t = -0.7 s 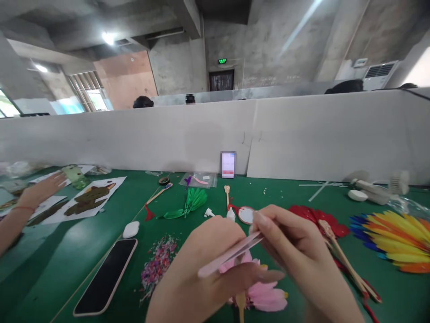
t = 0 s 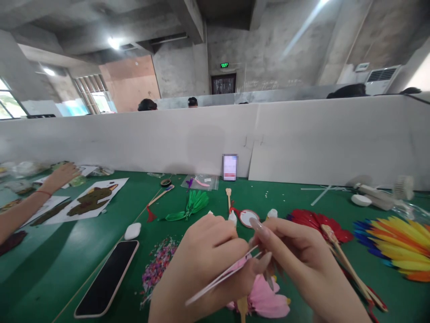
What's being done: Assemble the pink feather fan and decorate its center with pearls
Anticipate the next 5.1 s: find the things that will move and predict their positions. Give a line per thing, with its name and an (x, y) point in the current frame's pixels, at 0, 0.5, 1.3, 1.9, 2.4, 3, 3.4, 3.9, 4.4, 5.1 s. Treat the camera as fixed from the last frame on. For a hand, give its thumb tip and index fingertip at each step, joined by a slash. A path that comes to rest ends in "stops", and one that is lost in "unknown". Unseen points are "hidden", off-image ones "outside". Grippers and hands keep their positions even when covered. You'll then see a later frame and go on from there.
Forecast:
pink tweezers: (225, 275) (221, 277) (240, 293) (241, 293) (229, 276) (229, 254) (226, 254) (222, 246) (228, 248) (229, 251)
left hand: (249, 250)/(243, 273) (253, 256)/(254, 262) (262, 263)/(265, 272) (258, 257)/(261, 268) (267, 258)/(256, 260) (276, 280)/(251, 268) (274, 276)/(252, 274) (266, 267)/(248, 268) (268, 270)/(258, 270) (272, 271)/(254, 273)
right hand: (252, 229)/(260, 258) (259, 227)/(264, 266) (273, 228)/(282, 275) (276, 226)/(281, 267) (268, 224)/(264, 247) (268, 226)/(265, 243) (270, 223)/(261, 242) (265, 224)/(256, 236) (267, 222)/(258, 236) (271, 225)/(265, 248)

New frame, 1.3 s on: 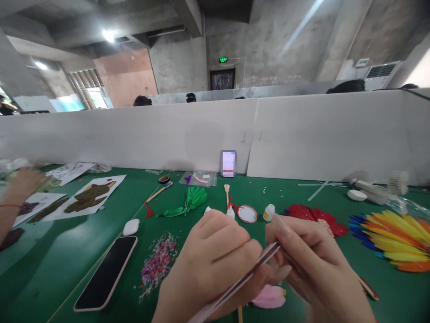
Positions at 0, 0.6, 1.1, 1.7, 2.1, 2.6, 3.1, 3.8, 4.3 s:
pink tweezers: (236, 285) (237, 285) (225, 269) (226, 247) (222, 247) (219, 240) (225, 242) (226, 245) (228, 240)
left hand: (259, 256)/(262, 265) (255, 250)/(257, 261) (264, 251)/(253, 253) (273, 272)/(248, 262) (270, 268)/(249, 267) (263, 259)/(245, 261) (264, 262)/(254, 263) (268, 264)/(251, 266) (267, 247)/(257, 265)
right hand: (270, 222)/(278, 268) (273, 220)/(278, 259) (265, 218)/(260, 240) (265, 220)/(261, 237) (267, 216)/(257, 236) (262, 218)/(253, 230) (264, 216)/(255, 230) (268, 218)/(262, 241) (270, 214)/(260, 227)

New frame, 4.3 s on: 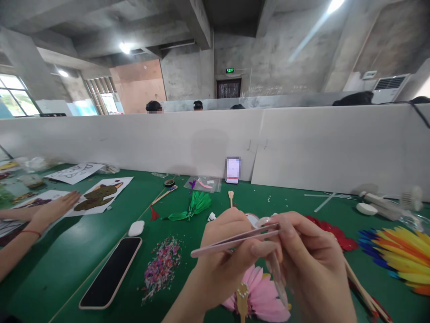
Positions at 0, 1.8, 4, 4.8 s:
pink tweezers: (236, 240) (227, 243) (207, 228) (237, 258)
left hand: (274, 246)/(263, 267) (257, 233)/(255, 270) (233, 217)/(229, 248) (267, 250)/(261, 259)
right hand: (276, 219)/(266, 231) (278, 209)/(268, 221) unknown

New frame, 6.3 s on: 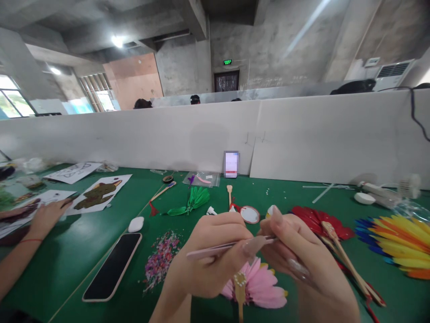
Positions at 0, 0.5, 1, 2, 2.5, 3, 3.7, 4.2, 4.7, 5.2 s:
pink tweezers: (232, 246) (229, 240) (226, 233) (238, 217) (244, 217) stops
left hand: (256, 241)/(252, 269) (252, 233)/(250, 265) (246, 219)/(245, 254) (245, 202)/(247, 245) (248, 207)/(251, 243) (248, 203)/(249, 234) (250, 206)/(249, 242) (254, 209)/(250, 242) (254, 210)/(249, 243) (249, 206)/(250, 242)
right hand: (271, 210)/(293, 262) (265, 210)/(284, 257) (272, 200)/(258, 240) (273, 208)/(269, 233) (275, 209)/(272, 236) (274, 206)/(266, 227) (275, 206)/(270, 230) (275, 205)/(275, 235) (276, 206)/(281, 240) (276, 204)/(272, 232)

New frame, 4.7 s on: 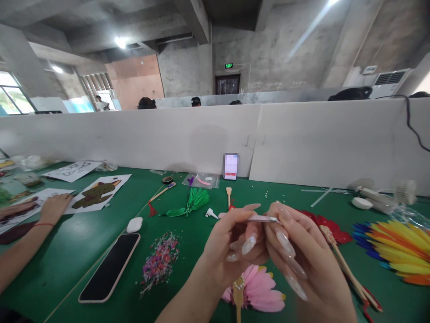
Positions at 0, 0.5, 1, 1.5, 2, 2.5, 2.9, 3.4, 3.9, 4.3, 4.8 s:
pink tweezers: (249, 218) (246, 217) (235, 217) (226, 212) (234, 212) (222, 226) (237, 255) (236, 262) (230, 261) (234, 271) (218, 271)
left hand: (254, 212)/(250, 244) (250, 208)/(250, 243) (246, 203)/(245, 242) (239, 199)/(235, 237) (239, 202)/(234, 238) (235, 212)/(238, 249) (258, 243)/(257, 263) (256, 249)/(258, 269) (256, 245)/(256, 273) (250, 246)/(256, 269) (235, 232)/(243, 251)
right hand: (276, 209)/(281, 242) (276, 206)/(272, 234) (270, 209)/(262, 228) (259, 208)/(257, 232) (274, 207)/(281, 242) (273, 206)/(269, 242) (274, 211)/(278, 246) (277, 219)/(276, 244) (274, 219)/(292, 262) (272, 215)/(281, 255) (277, 214)/(282, 253)

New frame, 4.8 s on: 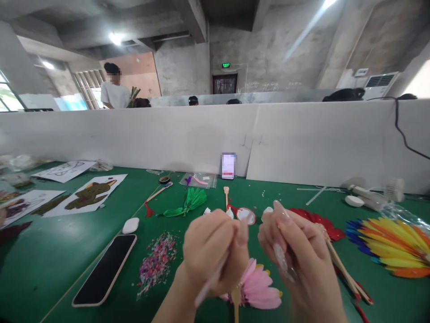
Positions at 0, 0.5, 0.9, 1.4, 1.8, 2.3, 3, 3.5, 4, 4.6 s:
pink tweezers: (216, 271) (229, 259) (229, 257) (227, 250) (227, 248) (227, 248) (228, 245) (225, 240) (221, 235) (236, 256)
left hand: (233, 231)/(241, 250) (249, 242)/(253, 261) (257, 246)/(252, 272) (251, 235)/(245, 269) (251, 231)/(244, 267) (252, 226)/(250, 266) (249, 224)/(252, 265) (246, 222)/(247, 261) (243, 221)/(244, 258) (258, 246)/(259, 266)
right hand: (274, 212)/(279, 251) (270, 210)/(277, 250) (269, 216)/(287, 259) (268, 216)/(281, 259) (267, 211)/(270, 243) (270, 211)/(273, 242) (270, 211)/(274, 243) (267, 210)/(262, 237) (269, 211)/(272, 244) (274, 216)/(283, 252)

